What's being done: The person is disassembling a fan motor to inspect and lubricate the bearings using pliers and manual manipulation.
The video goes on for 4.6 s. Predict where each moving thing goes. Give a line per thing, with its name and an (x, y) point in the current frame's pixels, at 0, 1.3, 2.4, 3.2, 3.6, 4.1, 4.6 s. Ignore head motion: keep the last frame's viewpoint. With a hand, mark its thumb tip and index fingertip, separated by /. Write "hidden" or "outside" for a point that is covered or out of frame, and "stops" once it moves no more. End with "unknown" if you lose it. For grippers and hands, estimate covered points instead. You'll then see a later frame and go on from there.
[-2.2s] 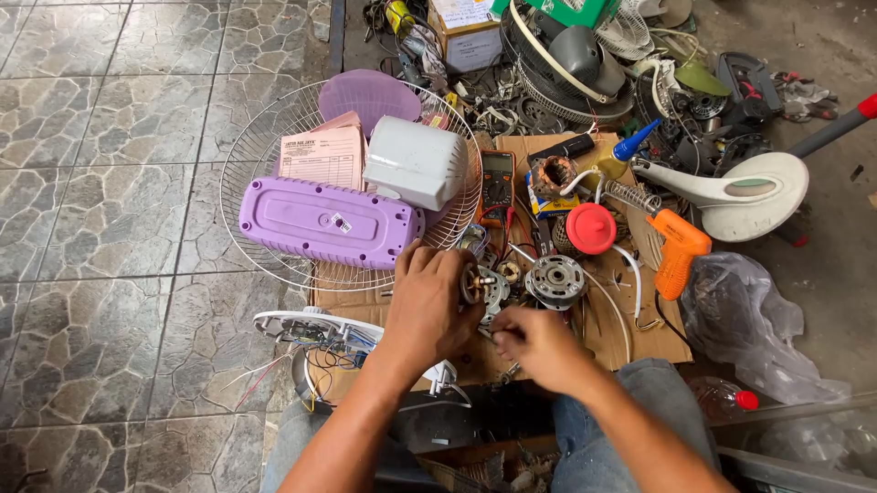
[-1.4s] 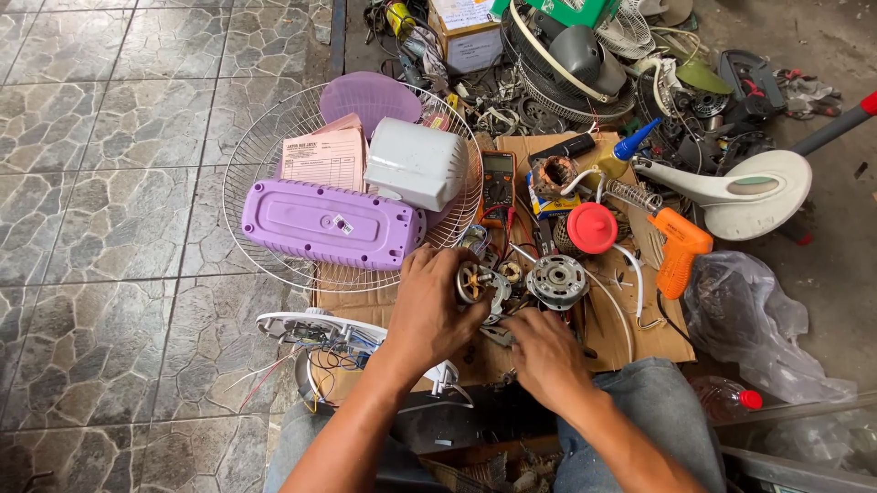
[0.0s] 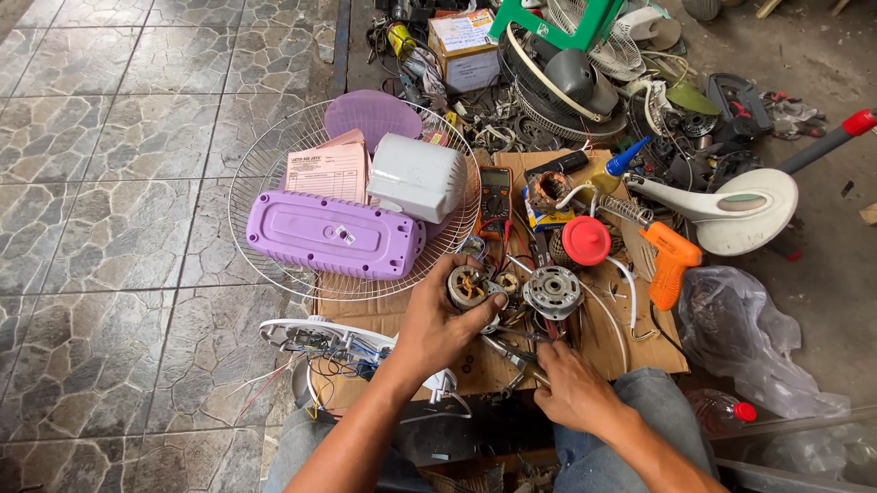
metal motor rotor with shaft: (467, 286) (490, 308) (493, 317) (497, 312) (501, 364) (496, 325) (493, 317)
green-handled pliers: (529, 363) (547, 331) (544, 328) (553, 320) (555, 352) (599, 321) (551, 336)
left hand: (498, 303)/(482, 274) (504, 334)/(501, 284) (514, 338)/(502, 291) (535, 343)/(500, 284) (495, 404)/(515, 382) (513, 356)/(514, 322) (507, 342)/(501, 290)
right hand: (548, 387)/(545, 365) (565, 363)/(559, 335) (548, 351)/(551, 332) (568, 350)/(562, 326) (575, 357)/(564, 343) (610, 356)/(598, 336) (568, 373)/(562, 344)

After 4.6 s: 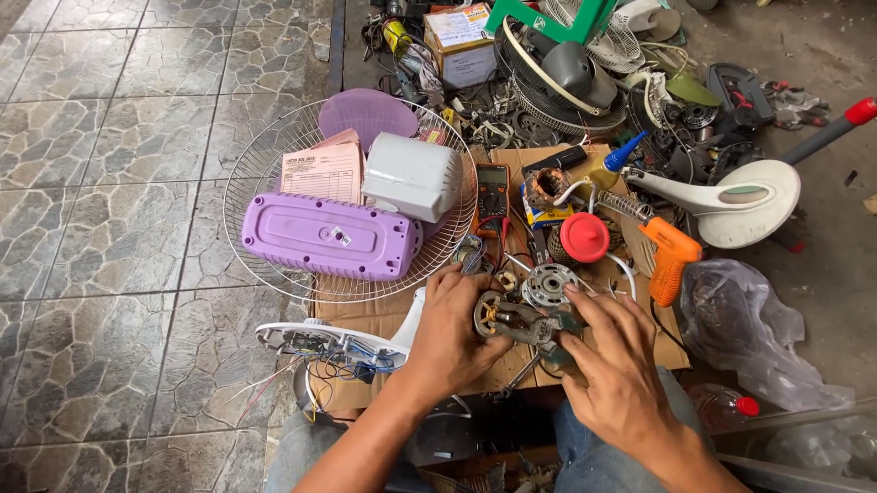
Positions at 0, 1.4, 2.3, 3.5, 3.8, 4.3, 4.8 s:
metal motor rotor with shaft: (489, 314) (490, 322) (492, 324) (461, 283) stops
green-handled pliers: hidden (545, 323) (534, 331) (524, 348) (532, 344) (517, 351) (517, 351)
left hand: (503, 338)/(497, 286) (507, 351)/(506, 298) (504, 346)/(502, 298) (487, 295)/(469, 265) (490, 297)/(472, 269) (500, 301)/(478, 267) (502, 300)/(480, 267)
right hand: (565, 369)/(559, 340) (569, 340)/(565, 329) (555, 348)/(549, 333) (563, 385)/(542, 362) (561, 376)/(543, 352) (523, 348)/(525, 339) (519, 323)/(517, 318)

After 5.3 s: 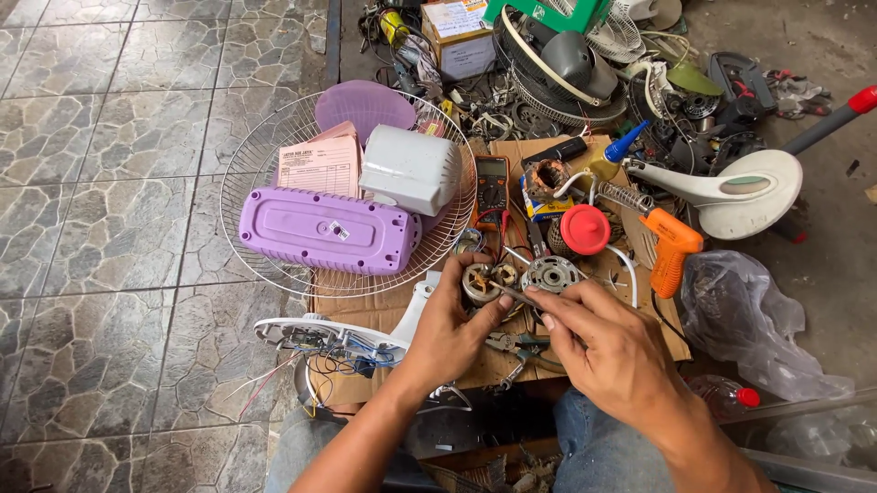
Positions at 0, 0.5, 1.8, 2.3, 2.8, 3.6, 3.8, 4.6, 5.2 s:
metal motor rotor with shaft: (480, 282) (488, 286) (479, 278) (487, 293) (493, 300) (493, 292) (496, 294) (513, 324) (493, 337)
thin dark-handled metal tool: (526, 299) (533, 312) (546, 305) (540, 315) (542, 319) (518, 303) (526, 311) (542, 303) (650, 244)
left hand: (507, 302)/(491, 263) (508, 308)/(492, 260) (497, 295)/(480, 254) (508, 315)/(494, 268) (515, 322)/(501, 274) (516, 312)/(502, 266) (518, 314)/(503, 265) (524, 347)/(513, 295) (516, 370)/(517, 325)
right hand: (553, 321)/(532, 289) (557, 330)/(530, 300) (558, 331)/(540, 294) (555, 333)/(528, 303) (552, 335)/(529, 308) (538, 332)/(521, 297) (535, 331)/(523, 293) (531, 323)/(518, 301) (629, 257)/(614, 236)

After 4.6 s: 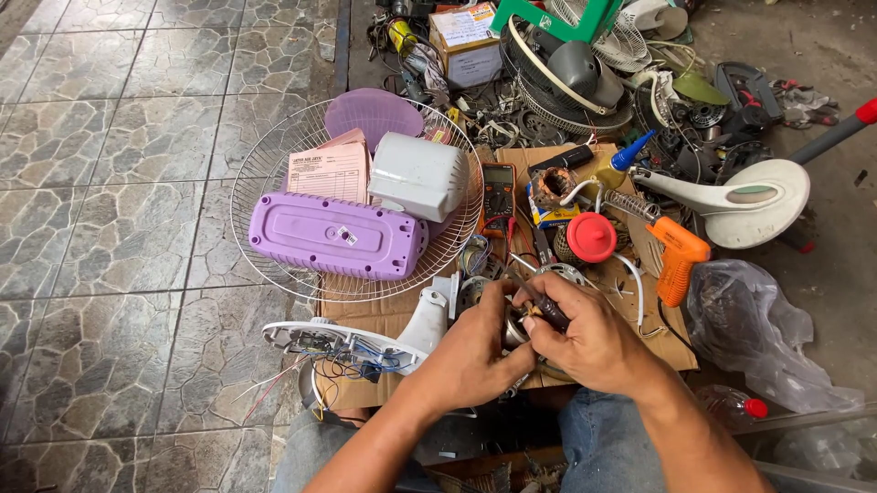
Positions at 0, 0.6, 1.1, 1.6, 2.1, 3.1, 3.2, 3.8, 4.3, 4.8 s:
metal motor rotor with shaft: (517, 326) (497, 339) (454, 271) (465, 269) (475, 265) (503, 300) (501, 300) (505, 304) (476, 266) (491, 277)
thin dark-handled metal tool: (545, 305) (652, 248) (492, 345) (513, 333) (538, 318) (577, 272) (567, 275) (571, 276) hidden hidden
left hand: (527, 349)/(516, 297) (519, 372)/(520, 327) (443, 266)/(456, 244) (448, 260)/(467, 249) (450, 255)/(480, 259) (523, 324)/(506, 284) (521, 327)/(502, 285) (528, 331)/(501, 292) (478, 272)/(462, 268) (494, 288)/(478, 262)
right hand: (535, 326)/(521, 303) (631, 261)/(617, 239) (473, 361)/(482, 337) (472, 364)/(476, 340) (522, 342)/(515, 336) (537, 302)/(537, 273) (525, 303)/(531, 275) (533, 306)/(538, 273) (544, 346)/(533, 331) (540, 325)/(528, 313)

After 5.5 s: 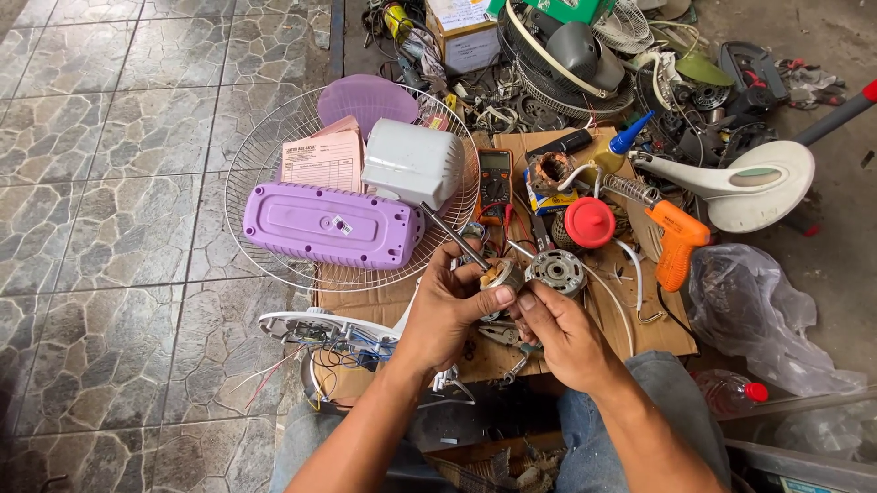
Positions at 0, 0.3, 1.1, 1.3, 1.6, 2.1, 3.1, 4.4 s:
metal motor rotor with shaft: (502, 279) (503, 280) (510, 283) (507, 284) (514, 287) (538, 318) (471, 269) (460, 258)
left hand: (512, 298)/(480, 249) (513, 299)/(480, 250) (524, 307)/(491, 255) (521, 305)/(487, 254) (537, 316)/(501, 258) (549, 343)/(539, 275) (494, 292)/(470, 252) (492, 274)/(458, 240)
right hand: (524, 294)/(511, 320) (528, 301)/(517, 324) (530, 301)/(518, 313) (531, 302)/(521, 317) (534, 297)/(518, 314) (559, 314)/(562, 328) (501, 486)/(491, 474) (514, 344)/(515, 343)

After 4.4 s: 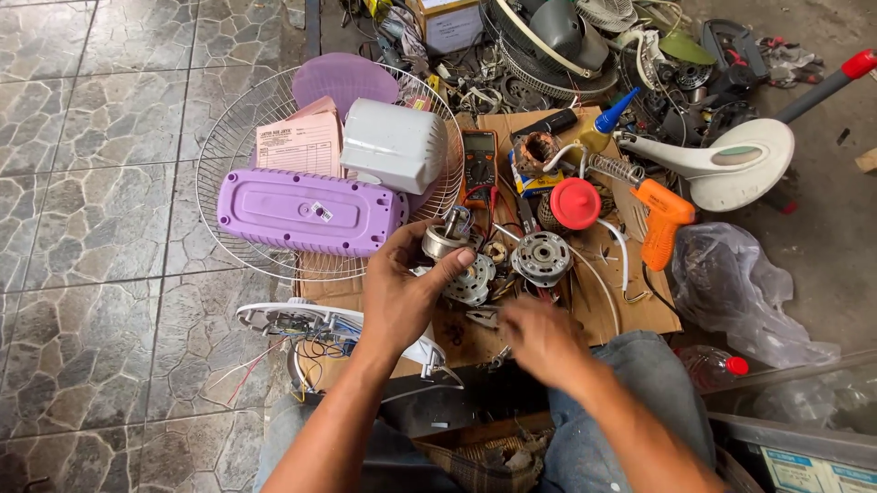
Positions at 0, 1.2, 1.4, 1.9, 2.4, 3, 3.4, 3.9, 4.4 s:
metal motor rotor with shaft: (445, 242) (455, 248) (454, 247) (453, 249) (456, 252) (457, 252) (457, 254) (456, 256) (504, 250)
red utility knife: (545, 294) (545, 294) (545, 294) (545, 294) (545, 294) (545, 294) (581, 266) (604, 237) (601, 207)
left hand: (478, 257)/(444, 225) (490, 266)/(456, 233) (489, 264)/(455, 232) (489, 264)/(453, 231) (492, 269)/(455, 234) (492, 270)/(456, 236) (491, 271)/(456, 237) (490, 273)/(455, 238) (519, 255)/(520, 249)
right hand: (503, 329)/(504, 328) (496, 300)/(501, 295) (513, 292)/(502, 284) (565, 288)/(567, 278) (559, 276)/(561, 268) (563, 277)/(562, 273) (586, 275)/(589, 266) (638, 266)/(632, 247) (596, 255)/(589, 232)

